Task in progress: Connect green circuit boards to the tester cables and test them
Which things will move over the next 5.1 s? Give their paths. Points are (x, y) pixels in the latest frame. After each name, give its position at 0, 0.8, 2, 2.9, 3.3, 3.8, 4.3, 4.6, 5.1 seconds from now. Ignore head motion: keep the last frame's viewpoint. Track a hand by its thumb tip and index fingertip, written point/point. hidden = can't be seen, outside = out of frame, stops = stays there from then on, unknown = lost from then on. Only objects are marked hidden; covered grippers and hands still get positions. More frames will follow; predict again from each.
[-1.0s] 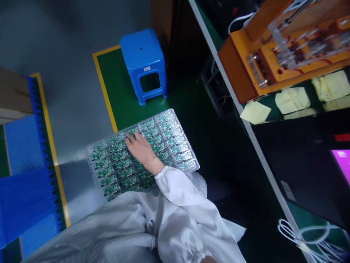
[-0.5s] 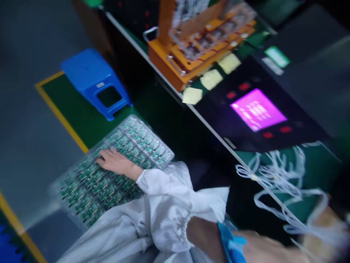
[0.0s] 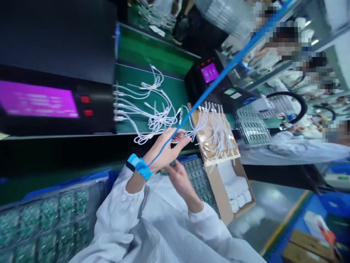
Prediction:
bunch of green circuit boards: hidden (184, 100) (193, 97) (169, 88) (166, 84) (175, 86) (176, 86) stops
white tester cable: hidden (166, 139) (171, 139) (178, 134) (180, 133) hidden hidden hidden hidden
left hand: (190, 139)/(187, 134) (196, 99)/(187, 101) (205, 98)/(196, 103) (183, 83)/(171, 88) (178, 78)/(171, 83) (189, 80)/(181, 83) (190, 81)/(182, 85) (192, 84)/(184, 83) (193, 82)/(182, 82)
right hand: (175, 157)/(173, 150) (190, 105)/(188, 106) (194, 113)/(187, 115) (169, 109)/(171, 111) (174, 110)/(171, 108) (186, 109)/(180, 106) (190, 109)/(184, 108) (191, 109)/(184, 108) (186, 114)/(183, 105)

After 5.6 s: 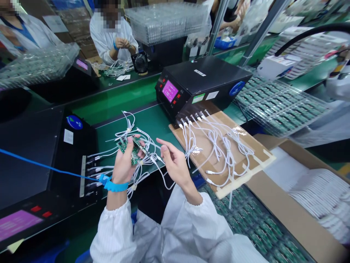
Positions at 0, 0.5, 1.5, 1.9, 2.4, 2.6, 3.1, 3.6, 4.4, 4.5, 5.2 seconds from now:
bunch of green circuit boards: (125, 148) (137, 149) (142, 150) (141, 145) (144, 146) (144, 146) (151, 144) stops
green circuit board: (141, 148) (151, 153) (156, 156) (155, 150) (158, 138) (158, 138) hidden hidden hidden hidden hidden
white tester cable: (166, 186) (167, 188) (165, 191) (164, 186) (162, 179) stops
white tester cable: hidden hidden hidden hidden hidden (167, 166) (169, 167) (174, 160) stops
left hand: (134, 135)/(140, 135) (147, 140)/(152, 142) (155, 145)/(157, 149) (155, 137)/(156, 144) (158, 139)/(157, 141) (155, 136)/(156, 139) (162, 139)/(161, 138) (160, 139)/(160, 139) (158, 134)/(157, 135) stops
right hand: (160, 147)/(155, 140) (158, 145)/(154, 141) (157, 145)/(155, 148) (156, 139)/(153, 140) (169, 144)/(163, 133) (176, 166)/(165, 159) (174, 167)/(168, 165) (174, 160)/(171, 157) (170, 163)/(164, 160) (171, 163)/(164, 160) (172, 161)/(165, 159)

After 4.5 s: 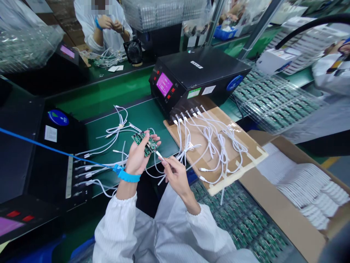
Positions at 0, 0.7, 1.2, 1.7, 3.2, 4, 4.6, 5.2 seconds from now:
bunch of green circuit boards: (142, 141) (141, 140) (141, 140) (140, 139) (153, 138) (154, 136) (152, 137) (144, 152)
green circuit board: (151, 145) (151, 143) (150, 141) (149, 138) (163, 146) (162, 145) (161, 142) (162, 136)
white tester cable: (165, 161) (166, 160) (166, 159) (165, 159) (169, 168) (167, 170) (171, 163) (174, 145)
left hand: (151, 131)/(150, 132) (151, 131)/(147, 131) (153, 134)/(147, 128) (143, 126)/(149, 129) (165, 132)/(165, 134) (165, 130)/(165, 132) (162, 125)/(162, 130) (151, 145)/(147, 138)
right hand: (163, 162)/(157, 158) (164, 159)/(158, 157) (163, 157)/(157, 158) (176, 162)/(172, 154) (169, 134)/(166, 134) (170, 148)/(172, 135) (166, 158)/(163, 159) (173, 159)/(169, 156)

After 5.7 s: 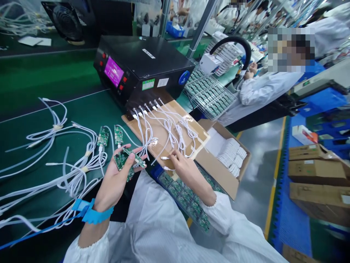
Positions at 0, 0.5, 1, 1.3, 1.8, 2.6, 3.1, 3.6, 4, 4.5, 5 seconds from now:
bunch of green circuit boards: (127, 162) (132, 162) (128, 155) (130, 154) (129, 155) (133, 157) (135, 157) (134, 159) (134, 164) (139, 169) (141, 163)
green circuit board: hidden hidden hidden (141, 149) (142, 149) (144, 150) (145, 150) (145, 151) (145, 155) (147, 158) (152, 154)
left hand: (135, 150)/(130, 145) (140, 155)/(135, 149) (137, 144)/(132, 141) (140, 145)/(134, 141) (139, 146)/(132, 141) (144, 148)/(135, 144) (145, 149)/(136, 146) (145, 150)/(136, 144) (144, 154)/(138, 148) (132, 157)/(139, 150) (140, 149)/(145, 144)
right hand: (177, 162)/(169, 159) (160, 159)/(158, 158) (161, 159)/(156, 156) (162, 158)/(156, 155) (163, 156)/(158, 155) (164, 155)/(161, 155) (164, 154)/(161, 154) (165, 155)/(160, 153) (168, 153)/(160, 154) (158, 148)/(156, 148) (157, 148)/(149, 136)

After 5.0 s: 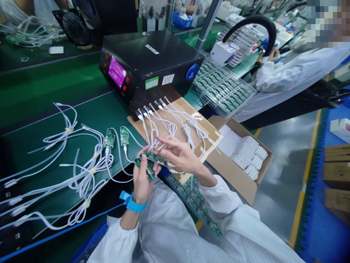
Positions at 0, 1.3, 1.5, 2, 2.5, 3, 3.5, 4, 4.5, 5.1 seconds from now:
bunch of green circuit boards: (145, 167) (147, 160) (148, 159) (146, 160) (136, 168) (137, 170) (141, 161) (148, 158) (147, 158) (144, 161)
white tester cable: hidden (173, 130) (173, 130) (173, 130) (177, 149) (182, 147) stops
white tester cable: (190, 140) (190, 140) (190, 140) (190, 140) (190, 140) (193, 151) (197, 157) (194, 152) stops
left hand: (144, 153)/(150, 147) (157, 152)/(159, 151) (157, 150)/(159, 149) (157, 151)/(157, 152) (146, 159)/(146, 152) (146, 160)/(146, 153) (139, 149)/(143, 142) (147, 143)/(151, 139) (153, 149)/(150, 139) (151, 153)/(147, 140)
right hand: (161, 152)/(153, 138) (161, 153)/(158, 151) (162, 151)/(159, 150) (159, 152)/(155, 152) (193, 168)/(181, 162) (197, 179)/(185, 174) (180, 174)/(177, 168) (172, 171)/(167, 169) (175, 167)/(171, 165) (174, 167)/(170, 165)

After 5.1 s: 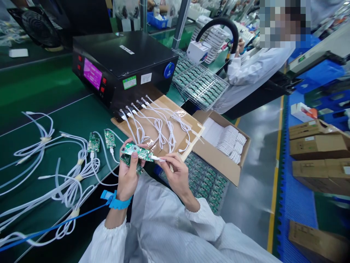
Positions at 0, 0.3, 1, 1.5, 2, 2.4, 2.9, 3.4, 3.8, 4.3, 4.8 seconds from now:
bunch of green circuit boards: (130, 159) (127, 159) (125, 159) (133, 160) (144, 159) (146, 158) (146, 158) (146, 158) (145, 162) (134, 160) (163, 147)
green circuit board: (139, 153) (139, 153) (140, 154) (146, 154) (156, 154) (157, 154) (158, 154) (160, 156) (159, 161) (158, 157) (168, 160)
white tester cable: (172, 140) (172, 140) (171, 139) (172, 140) (170, 129) (169, 128) (169, 129) (171, 136) (172, 140) (177, 139) (177, 138)
left hand: (136, 150)/(132, 138) (137, 152)/(132, 141) (136, 154)/(137, 146) (142, 152)/(146, 145) (148, 149)/(156, 153) (152, 149)/(158, 154) (154, 151)/(159, 157) (152, 149)/(160, 154) (152, 152)/(157, 150) (127, 148)/(135, 150) (163, 141)/(158, 135)
right hand: (161, 160)/(157, 159) (161, 160)/(157, 159) (161, 160)/(157, 159) (176, 146)/(172, 137) (159, 149)/(155, 147) (160, 149)/(157, 149) (160, 152)/(157, 153) (172, 156)/(168, 150) (167, 173)/(165, 171) (178, 167)/(177, 169) (185, 149)/(182, 146)

